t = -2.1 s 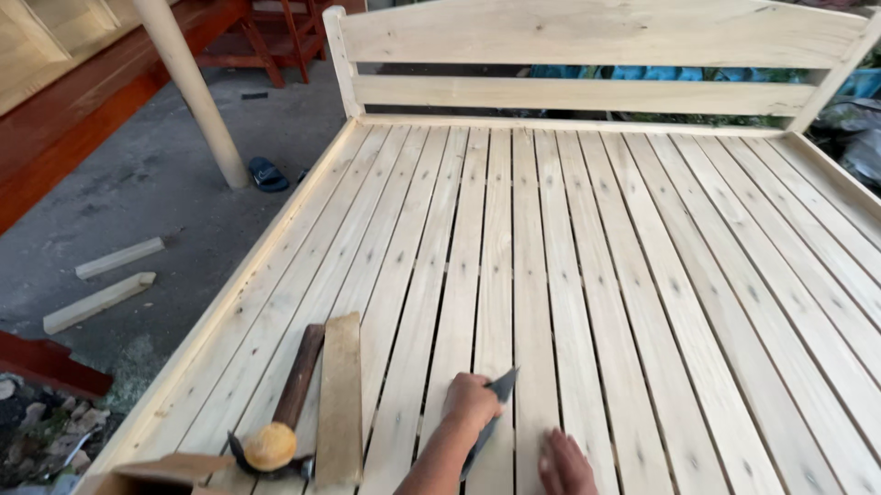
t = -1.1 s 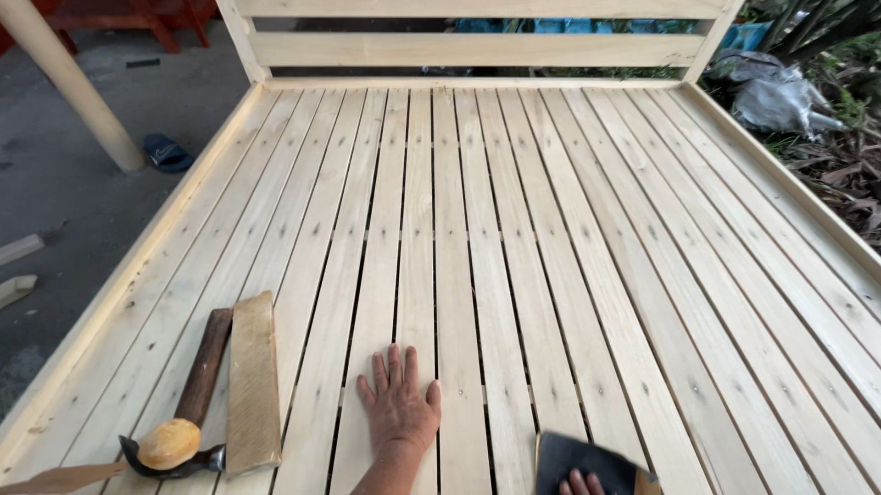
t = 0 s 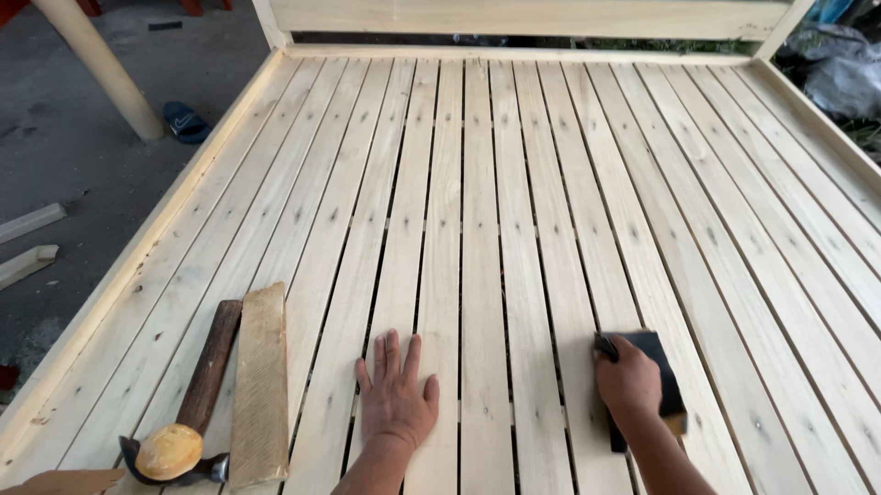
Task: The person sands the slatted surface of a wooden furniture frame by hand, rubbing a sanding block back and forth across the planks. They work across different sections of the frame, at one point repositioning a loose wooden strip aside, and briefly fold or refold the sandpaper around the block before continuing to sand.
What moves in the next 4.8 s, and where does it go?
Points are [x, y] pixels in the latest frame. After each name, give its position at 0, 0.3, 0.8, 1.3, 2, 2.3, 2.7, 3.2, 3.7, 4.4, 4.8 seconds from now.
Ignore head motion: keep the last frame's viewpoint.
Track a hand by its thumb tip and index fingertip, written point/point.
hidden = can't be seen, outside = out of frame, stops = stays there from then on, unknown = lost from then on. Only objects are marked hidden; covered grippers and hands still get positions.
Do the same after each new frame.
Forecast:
black folded sandpaper: [647, 385] [679, 467] [675, 443] [661, 396] [671, 414] [642, 339] [659, 376] [667, 387] [659, 366] [667, 387] [642, 314]
left hand: [433, 382]/[410, 337] [460, 361]/[412, 325] [467, 355]/[418, 320] [466, 357]/[417, 322] [466, 356]/[420, 324] [468, 356]/[441, 320] [487, 363]/[470, 315] stops
right hand: [602, 357]/[610, 345] [626, 457]/[628, 430] [623, 430]/[623, 403] [613, 384]/[613, 362] [622, 405]/[624, 384] [604, 328]/[605, 313] [612, 365]/[611, 347] [617, 372]/[617, 355] [611, 352]/[610, 339] [617, 370]/[615, 354] [601, 305]/[602, 297]

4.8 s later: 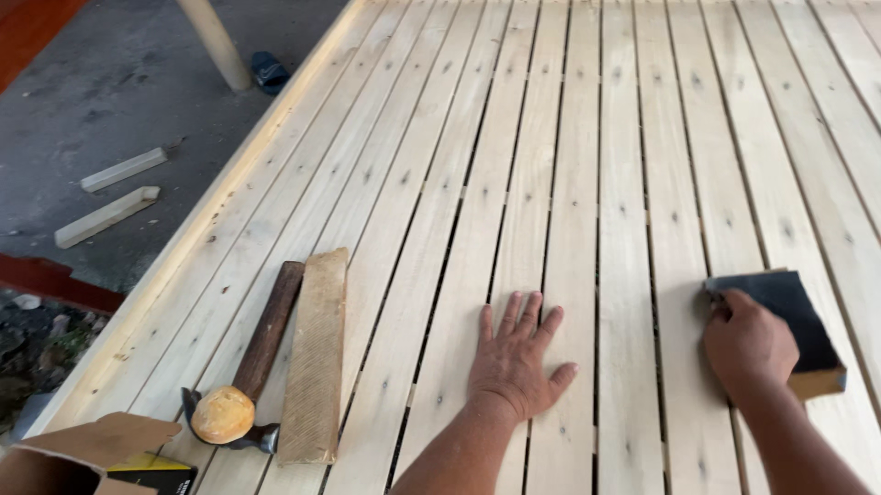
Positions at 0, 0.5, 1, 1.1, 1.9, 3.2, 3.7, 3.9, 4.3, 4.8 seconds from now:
black folded sandpaper: [779, 330] [768, 280] outside [816, 492] [791, 404] [784, 377] [777, 339] [793, 403] outside [727, 468]
right hand: [720, 311]/[721, 300] [714, 266]/[713, 253] [742, 468]/[743, 445] [737, 445]/[739, 419] [721, 393]/[724, 372] [722, 365]/[721, 356] [716, 326]/[719, 317] [721, 380]/[722, 368] [673, 475]/[680, 448] [657, 441]/[661, 409]

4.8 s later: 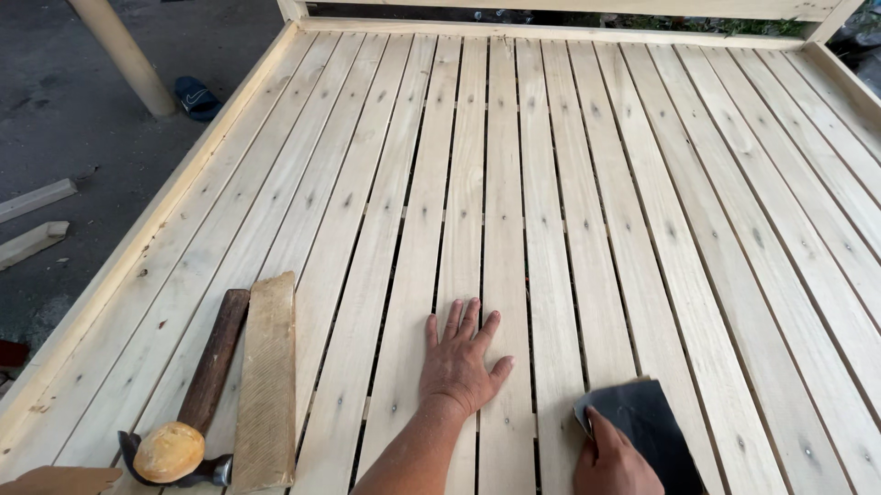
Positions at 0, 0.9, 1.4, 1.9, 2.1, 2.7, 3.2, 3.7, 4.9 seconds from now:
black folded sandpaper: [644, 437] [617, 305] [616, 284] [626, 389] [590, 417] [576, 326] [580, 343] [579, 339] [572, 292]
right hand: [588, 423]/[590, 395] [574, 301]/[576, 299] [575, 280]/[573, 269] [582, 374]/[590, 367] [547, 411]/[556, 402] [537, 306]/[549, 303] [537, 303]/[552, 313] [532, 302]/[543, 304] [537, 299]/[534, 293]

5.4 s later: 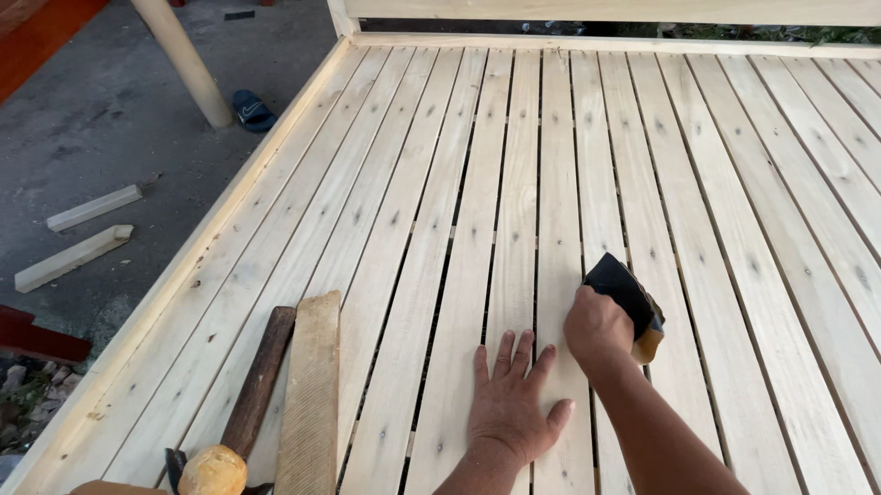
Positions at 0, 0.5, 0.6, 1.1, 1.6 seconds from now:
black folded sandpaper: [624, 302] [638, 356] [630, 318] [634, 357] [641, 406]
right hand: [582, 317]/[583, 316] [586, 359]/[589, 355] [586, 329]/[585, 319] [577, 374]/[588, 367] [584, 407]/[591, 401]

